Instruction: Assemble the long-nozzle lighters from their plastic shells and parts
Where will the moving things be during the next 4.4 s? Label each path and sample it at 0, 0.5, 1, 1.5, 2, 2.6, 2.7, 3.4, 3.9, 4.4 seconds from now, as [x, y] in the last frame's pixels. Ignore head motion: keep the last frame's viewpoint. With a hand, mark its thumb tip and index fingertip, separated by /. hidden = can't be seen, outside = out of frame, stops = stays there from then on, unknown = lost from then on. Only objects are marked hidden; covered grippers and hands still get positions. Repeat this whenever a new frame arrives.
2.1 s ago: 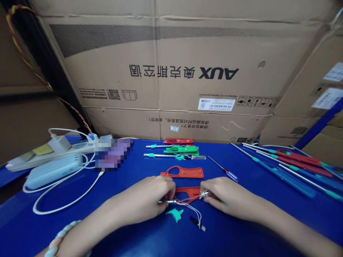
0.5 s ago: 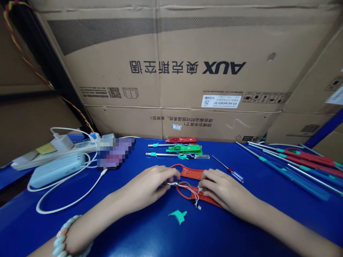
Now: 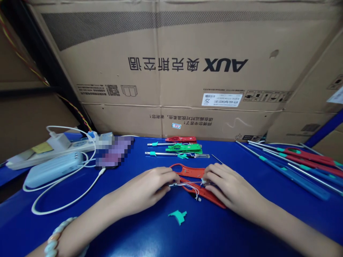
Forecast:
red lighter shell half (base): [199, 191] [191, 192] [193, 193] [193, 194] [193, 195] [193, 193] [194, 192] [195, 193] [197, 195] [198, 195]
metal nozzle with wires and fuel tank: [174, 184] [174, 193] [173, 187] [172, 187] [171, 186] [170, 189] [170, 189] [169, 189] [173, 188] [173, 188]
left hand: [169, 186]/[182, 186] [170, 193]/[181, 198] [169, 188]/[180, 191] [166, 187]/[177, 192] [163, 187]/[177, 189] [164, 189]/[176, 193] [164, 189]/[175, 193] [164, 188]/[173, 194] [168, 186]/[176, 192] [171, 186]/[178, 192]
right hand: [207, 182]/[205, 185] [207, 195]/[206, 198] [207, 191]/[205, 194] [206, 190]/[204, 191] [205, 187]/[199, 189] [206, 187]/[199, 191] [206, 187]/[200, 192] [208, 189]/[202, 194] [211, 191]/[204, 197] [211, 190]/[206, 197]

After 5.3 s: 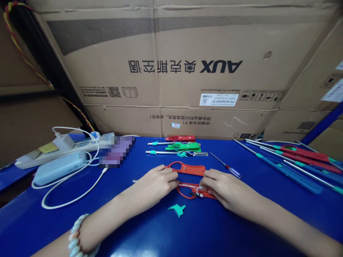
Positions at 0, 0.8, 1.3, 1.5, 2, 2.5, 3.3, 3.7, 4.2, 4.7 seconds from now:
metal nozzle with wires and fuel tank: [180, 185] [182, 185] [182, 185] [140, 183] [142, 182] [147, 181] [149, 179] [148, 185] stops
left hand: [172, 185]/[178, 187] [174, 187]/[178, 188] [174, 187]/[179, 188] [175, 190]/[184, 188] [181, 190]/[187, 189] [180, 188]/[185, 188] [183, 190]/[191, 188] [184, 193]/[190, 189] [185, 195]/[190, 190] [185, 195]/[189, 190]
right hand: [210, 185]/[204, 190] [207, 188]/[199, 193] [207, 188]/[194, 189] [208, 187]/[193, 187] [207, 188]/[194, 188] [204, 189]/[195, 189] [211, 189]/[193, 188] [214, 188]/[199, 188] [201, 201]/[202, 198] [203, 191]/[204, 196]

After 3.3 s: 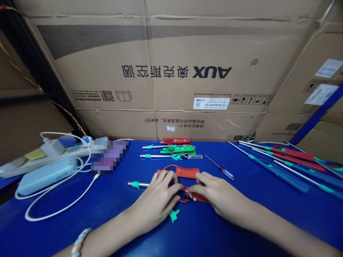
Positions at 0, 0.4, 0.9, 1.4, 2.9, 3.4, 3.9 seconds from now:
red lighter shell half (base): [191, 195] [190, 195] [188, 196] [187, 196] [186, 201] stops
metal nozzle with wires and fuel tank: [143, 185] [141, 191] [141, 191] [141, 191] [181, 196] [181, 195] [127, 198]
teal plastic trigger: [174, 215] [174, 215] [174, 215] [174, 215] [170, 213] [173, 204] [179, 199]
left hand: [177, 195]/[185, 192] [178, 197]/[184, 194] [179, 200]/[184, 194] [179, 200]/[183, 194] [169, 213]/[174, 213] [172, 205]/[175, 206] [176, 196]/[178, 199]
right hand: [205, 192]/[188, 192] [208, 191]/[193, 192] [195, 205]/[196, 201] [197, 195]/[198, 199] [194, 208]/[196, 206] [198, 203]/[198, 206] [197, 199]/[198, 205]

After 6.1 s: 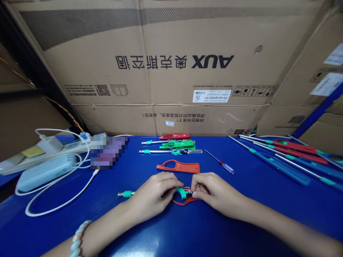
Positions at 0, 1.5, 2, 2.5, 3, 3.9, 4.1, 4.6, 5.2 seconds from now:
red lighter shell half (base): [189, 197] [188, 197] [189, 196] [190, 196] [194, 189] stops
metal nozzle with wires and fuel tank: [133, 193] [137, 191] [139, 192] [139, 192] [139, 185] [144, 177] [144, 177] [145, 178] [164, 180]
teal plastic trigger: [182, 193] [184, 194] [185, 194] [185, 194] [185, 186] [184, 186] [185, 186] [182, 184] [180, 184]
left hand: [175, 188]/[186, 189] [180, 190]/[178, 198] [184, 195]/[178, 201] [184, 201]/[180, 201] [181, 195]/[180, 192] [182, 190]/[180, 192] [181, 191]/[180, 192] [180, 191]/[196, 184] [168, 170]/[175, 162]
right hand: [194, 193]/[196, 196] [195, 194]/[199, 201] [199, 200]/[196, 202] [206, 211]/[197, 205] [203, 180]/[196, 183] [194, 170]/[190, 162] [193, 170]/[190, 161] [195, 172]/[192, 163] [198, 168]/[195, 170]

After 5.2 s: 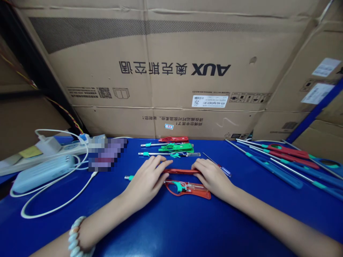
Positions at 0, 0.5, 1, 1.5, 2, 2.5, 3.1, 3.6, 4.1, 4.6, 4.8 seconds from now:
red lighter shell half (base): [192, 190] [192, 190] [192, 190] [192, 190] [189, 191] [189, 191] [188, 191] [186, 190] [184, 183] [181, 179] [181, 178]
red lighter shell half (cover): [181, 171] [183, 172] [188, 174] [189, 179] [189, 186] [189, 187] [187, 187] [186, 187] [184, 180] [181, 179] [180, 179]
metal nozzle with wires and fuel tank: [166, 182] [166, 182] [166, 182] [166, 182] [157, 180] [156, 180] [156, 180] [125, 178] [131, 173] [132, 168] [131, 167]
left hand: [168, 172]/[174, 164] [167, 171]/[169, 177] [166, 175]/[170, 177] [167, 177]/[170, 175] [169, 182]/[170, 181] [168, 181]/[169, 181] [168, 182]/[167, 182] [167, 184]/[168, 183] [166, 177]/[167, 181] [167, 173]/[169, 176] [168, 173]/[168, 174]
right hand: [196, 171]/[193, 173] [193, 174]/[190, 169] [198, 176]/[195, 173] [202, 184]/[198, 179] [201, 192]/[199, 186] [199, 193]/[197, 186] [197, 194]/[198, 189] [197, 196]/[195, 188] [193, 186]/[193, 186] [193, 183]/[191, 183] [194, 183]/[190, 180]

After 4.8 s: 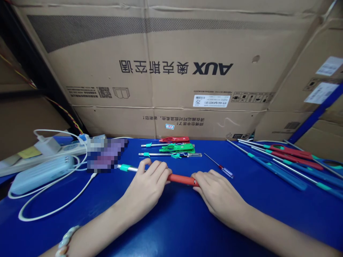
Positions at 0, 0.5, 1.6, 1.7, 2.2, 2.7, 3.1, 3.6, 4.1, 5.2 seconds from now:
red lighter shell half (base): [182, 180] [186, 193] [192, 171] [187, 184] [188, 190] [190, 185] [188, 191] [180, 182] [183, 193] [180, 184]
red lighter shell half (cover): [182, 181] [186, 194] [192, 171] [187, 185] [188, 190] [190, 185] [188, 192] [180, 182] [183, 193] [180, 184]
metal nozzle with wires and fuel tank: [132, 169] [136, 186] [168, 167] [134, 180] [132, 183] [133, 176] [123, 196] [122, 184] [126, 182] [122, 182]
left hand: [169, 175]/[170, 176] [178, 191]/[180, 187] [160, 166]/[158, 169] [169, 178]/[166, 183] [172, 188]/[174, 189] [173, 180]/[170, 184] [181, 194]/[177, 194] [171, 180]/[168, 183] [173, 194]/[182, 188] [174, 188]/[181, 178]
right hand: [196, 184]/[192, 182] [195, 190]/[193, 199] [198, 177]/[202, 179] [198, 181]/[197, 185] [201, 191]/[195, 193] [194, 193]/[195, 188] [190, 198]/[190, 192] [205, 177]/[203, 179] [201, 172]/[200, 179] [193, 178]/[195, 184]

